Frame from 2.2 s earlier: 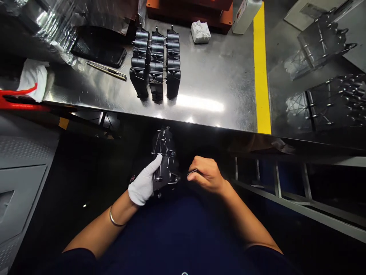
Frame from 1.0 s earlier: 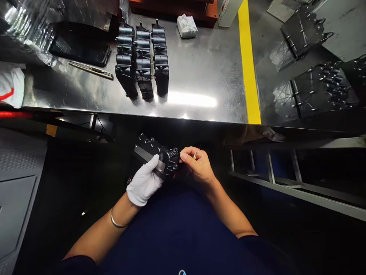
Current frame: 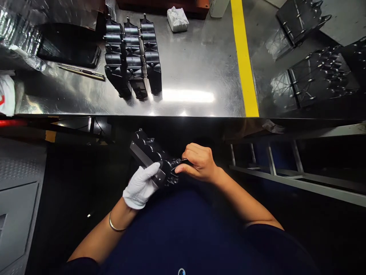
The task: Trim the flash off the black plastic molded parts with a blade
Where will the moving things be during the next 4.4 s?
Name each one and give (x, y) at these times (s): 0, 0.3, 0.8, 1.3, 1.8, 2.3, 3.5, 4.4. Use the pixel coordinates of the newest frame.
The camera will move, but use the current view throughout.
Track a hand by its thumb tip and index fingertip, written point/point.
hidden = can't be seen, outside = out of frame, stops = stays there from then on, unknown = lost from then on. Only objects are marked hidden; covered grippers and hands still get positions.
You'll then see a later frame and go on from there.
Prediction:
black plastic molded part: (154, 158) (159, 163) (163, 166) (157, 159) (158, 158) (160, 164) (160, 157) (154, 156)
slim metal trimming blade: (185, 160) (182, 152) (203, 149) (188, 153) (183, 145) (202, 143) (182, 151) (181, 157)
left hand: (160, 161)/(161, 150) (157, 158)/(162, 151) (159, 160)/(165, 153) (150, 155)/(154, 146) (154, 156)/(159, 146) (154, 159)/(160, 152) (156, 159)/(161, 148) (153, 158)/(158, 146)
right hand: (173, 171)/(186, 166) (183, 153)/(183, 157) (184, 162)/(194, 164) (188, 149)/(182, 163) (186, 146)/(178, 153) (181, 161)/(191, 157) (181, 152)/(171, 158) (181, 159)/(174, 160)

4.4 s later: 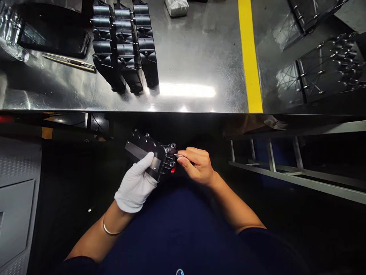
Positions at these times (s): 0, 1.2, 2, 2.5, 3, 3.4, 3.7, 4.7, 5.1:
black plastic molded part: (151, 154) (124, 152) (130, 155) (130, 153) (141, 155) (150, 156) (150, 156) (143, 153) (173, 160)
slim metal trimming blade: (180, 156) (175, 162) (191, 142) (194, 158) (199, 166) (204, 157) (204, 157) (199, 168) (194, 172)
left hand: (150, 156)/(156, 144) (152, 167)/(142, 158) (154, 160)/(152, 159) (156, 159)/(155, 154) unknown
right hand: (179, 159)/(172, 158) (174, 164)/(169, 171) (186, 149)/(184, 138) (176, 156)/(177, 160) (180, 178)/(188, 179) (178, 171)/(190, 170) (179, 172)/(190, 172) (181, 182)/(192, 178) (169, 180)/(165, 155)

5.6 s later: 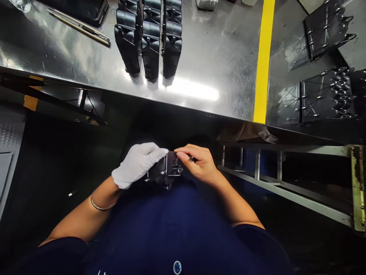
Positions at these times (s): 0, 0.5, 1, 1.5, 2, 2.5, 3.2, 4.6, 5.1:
black plastic molded part: (164, 168) (166, 181) (164, 172) (165, 173) (165, 174) (165, 171) (164, 173) (165, 164) (165, 163)
slim metal trimming blade: (190, 158) (191, 154) (176, 159) (179, 162) (184, 169) (186, 173) (179, 170) (185, 162) (182, 163)
left hand: (167, 148)/(154, 162) (175, 160)/(162, 170) (166, 152)/(157, 165) (168, 152)/(157, 165) (169, 153)/(156, 166) (167, 151)/(157, 163) (167, 151)/(158, 164) (165, 142)/(151, 159) (164, 142)/(152, 159)
right hand: (179, 153)/(174, 153) (181, 152)/(178, 153) (180, 159)/(181, 170) (182, 162)/(183, 172) (185, 166)/(185, 178) (188, 170)/(188, 182) (183, 169)/(187, 179) (174, 172)/(183, 166) (174, 169)/(184, 170)

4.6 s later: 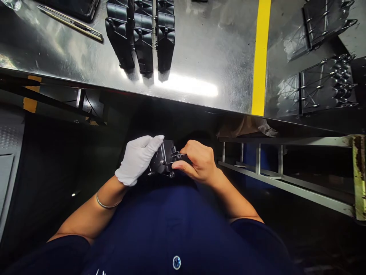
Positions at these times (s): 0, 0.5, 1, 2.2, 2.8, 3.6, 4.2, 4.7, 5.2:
black plastic molded part: (163, 158) (162, 157) hidden (159, 155) (165, 151) (173, 107) (193, 40) (179, 25) (179, 25)
slim metal trimming blade: (182, 156) (180, 157) (184, 138) (177, 148) (194, 156) (200, 129) (205, 23) (301, 60) (332, 91)
right hand: (171, 166)/(181, 161) (172, 163)/(182, 164) (188, 140)/(183, 144) (182, 150)/(178, 154) (189, 162)/(183, 166) (182, 134)/(179, 123) (191, 19)/(198, 18) (294, 62)/(303, 50) (319, 90)/(323, 89)

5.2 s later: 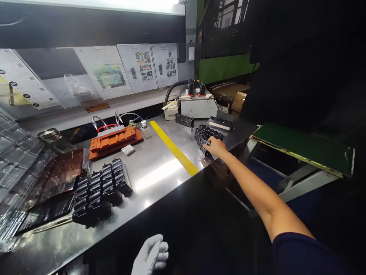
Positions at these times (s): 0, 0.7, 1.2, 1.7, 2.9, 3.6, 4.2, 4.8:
black plastic molded part: (204, 142) (146, 223) (146, 228) (145, 229) (146, 228) stops
slim metal trimming blade: (209, 143) (152, 188) (162, 189) (164, 192) (166, 202) (168, 202) (169, 207) (169, 209)
left hand: (164, 240)/(161, 238) (136, 232)/(138, 221) (133, 238)/(138, 225) stops
right hand: (204, 146)/(207, 143) (150, 189)/(152, 190) (147, 194)/(152, 195) (148, 196)/(154, 197) (150, 210)/(158, 211) (151, 208)/(159, 210) (152, 210)/(159, 213) (151, 213)/(158, 216)

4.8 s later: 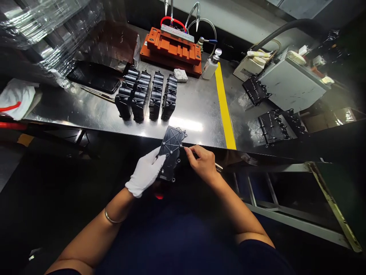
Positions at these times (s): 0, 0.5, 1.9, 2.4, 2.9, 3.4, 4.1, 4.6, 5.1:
black plastic molded part: (170, 153) (167, 180) hidden (142, 180) (138, 167) (136, 158) (121, 166) (128, 165) (114, 156)
slim metal trimming blade: (202, 157) (189, 155) (162, 176) (161, 176) (180, 181) (173, 182) (162, 176) (163, 176) (169, 174)
left hand: (167, 155)/(167, 146) (161, 180)/(167, 171) unknown
right hand: (185, 148)/(186, 154) (186, 157)/(186, 155) (167, 179)/(161, 177) (162, 179)/(160, 178) (167, 182)/(169, 166) (160, 183)/(166, 168) (163, 181)/(161, 180) (162, 179)/(161, 181) (170, 177)/(168, 177)

